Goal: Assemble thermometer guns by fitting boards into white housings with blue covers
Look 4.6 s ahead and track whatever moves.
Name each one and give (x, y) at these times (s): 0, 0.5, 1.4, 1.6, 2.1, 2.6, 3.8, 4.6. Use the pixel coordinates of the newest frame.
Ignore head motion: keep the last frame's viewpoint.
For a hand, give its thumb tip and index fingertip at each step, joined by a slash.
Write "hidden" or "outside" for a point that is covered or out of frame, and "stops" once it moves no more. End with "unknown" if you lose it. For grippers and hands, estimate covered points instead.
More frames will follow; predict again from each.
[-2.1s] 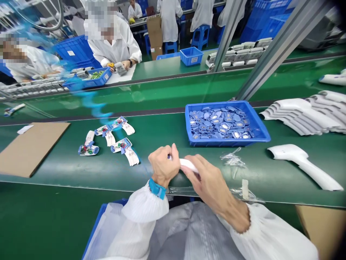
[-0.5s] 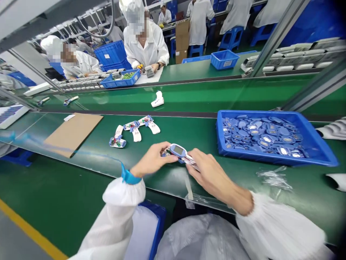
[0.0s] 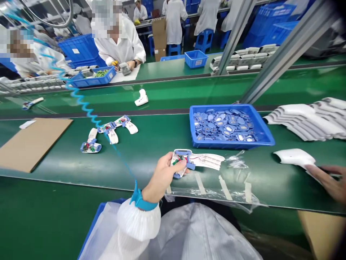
thermometer body with circuit board: (192, 160) (198, 161) (192, 165) (183, 171) (180, 168) (178, 164) (186, 144) (188, 165)
white housing shell: hidden hidden (185, 168) (180, 173) (178, 170) (175, 167) (189, 146) (192, 166)
left hand: (189, 159)/(187, 157) (191, 153)/(193, 158) (194, 172)/(189, 162) (192, 176)/(190, 170) (181, 169)/(181, 163) (180, 168)/(173, 168) (193, 152)/(191, 144) (180, 150)/(178, 163)

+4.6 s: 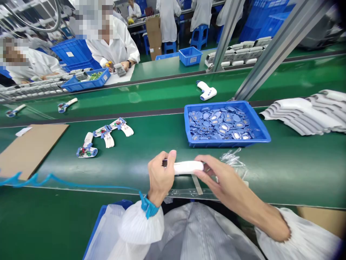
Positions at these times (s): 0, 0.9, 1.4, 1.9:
thermometer body with circuit board: (183, 167) (178, 160) (176, 159) (170, 168)
white housing shell: (184, 169) (178, 161) (176, 161) (170, 170)
left hand: (174, 152)/(173, 165) (170, 143)/(166, 154) (172, 144)/(165, 158) (151, 144)/(159, 160)
right hand: (196, 170)/(192, 167) (176, 167)/(177, 161) (176, 171)/(180, 166) (172, 173)/(175, 174)

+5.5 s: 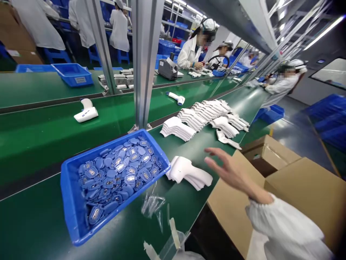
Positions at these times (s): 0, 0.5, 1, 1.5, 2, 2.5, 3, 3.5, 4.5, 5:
white housing shell: (227, 139) (231, 141) (184, 183) outside outside outside hidden hidden hidden hidden
right hand: (207, 159)/(205, 149) (230, 147)/(233, 147) (186, 183)/(189, 163) outside unknown

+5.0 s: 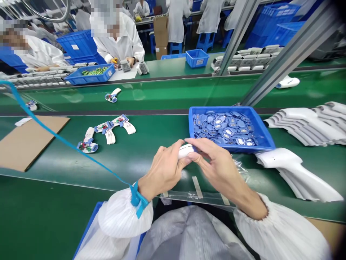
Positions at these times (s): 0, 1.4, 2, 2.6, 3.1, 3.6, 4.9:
thermometer body with circuit board: (185, 150) (187, 171) (189, 162) (209, 98) stops
white housing shell: (185, 152) (186, 172) (188, 164) (209, 98) stops
thermometer body with circuit board: (112, 95) (112, 95) (112, 95) (139, 95) (162, 94) hidden (215, 176)
white housing shell: hidden hidden hidden hidden hidden (303, 162) (243, 180)
left hand: (190, 156)/(188, 150) (169, 145)/(170, 158) (174, 146)/(169, 154) unknown
right hand: (189, 152)/(184, 145) (192, 165)/(191, 182) (189, 172)/(185, 171) unknown

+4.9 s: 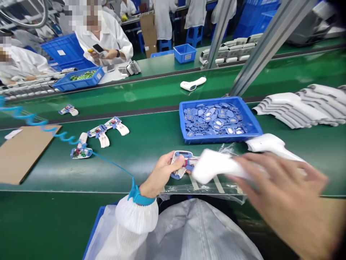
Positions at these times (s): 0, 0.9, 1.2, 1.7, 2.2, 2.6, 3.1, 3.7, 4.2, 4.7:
thermometer body with circuit board: (184, 162) (167, 171) (167, 171) (167, 172) (159, 159) (163, 142) (173, 140) (173, 141) (177, 142) (174, 167)
white housing shell: (227, 166) (168, 173) (168, 173) (167, 174) (157, 162) (165, 145) (174, 143) (173, 144) (177, 144) (175, 169)
left hand: (187, 155)/(191, 158) (187, 173)/(185, 167) (183, 173)/(182, 165) (185, 170)/(181, 164) (169, 166)/(166, 157) (168, 152)/(165, 148) (182, 149)/(179, 146) (179, 148)/(180, 143) (183, 149)/(182, 149) (172, 148)/(169, 165)
right hand: (228, 174)/(226, 163) (169, 143)/(181, 162) (168, 143)/(178, 162) (173, 142)/(179, 161) (198, 130)/(197, 132) (197, 120)/(193, 121) (182, 133)/(182, 133) (182, 140)/(177, 134) (187, 145)/(180, 143) (181, 169)/(186, 170)

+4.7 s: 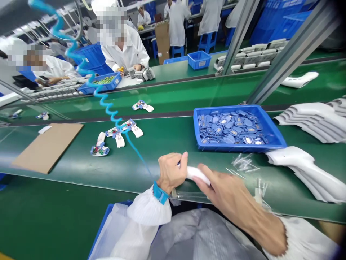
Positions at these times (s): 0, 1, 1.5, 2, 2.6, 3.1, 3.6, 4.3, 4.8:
thermometer body with circuit board: (192, 172) (140, 105) (146, 91) stops
white housing shell: (193, 174) (140, 105) (146, 90) stops
thermometer body with circuit board: (143, 107) (143, 107) (168, 92) (194, 148) (202, 163) (207, 168) (207, 168) stops
left hand: (186, 153)/(182, 169) (133, 107)/(134, 120) (169, 95)/(164, 97) (206, 157)/(196, 147) (210, 168)/(201, 162) (211, 171)/(201, 164) (205, 168)/(201, 164) (206, 168)/(197, 158) (203, 170)/(198, 159)
right hand: (196, 174)/(200, 176) (208, 165)/(206, 153) (229, 171)/(224, 165) (206, 145)/(201, 143) (213, 161)/(206, 161) (224, 163)/(224, 169) (230, 170)/(228, 164) (212, 177)/(206, 174) (211, 179)/(207, 168)

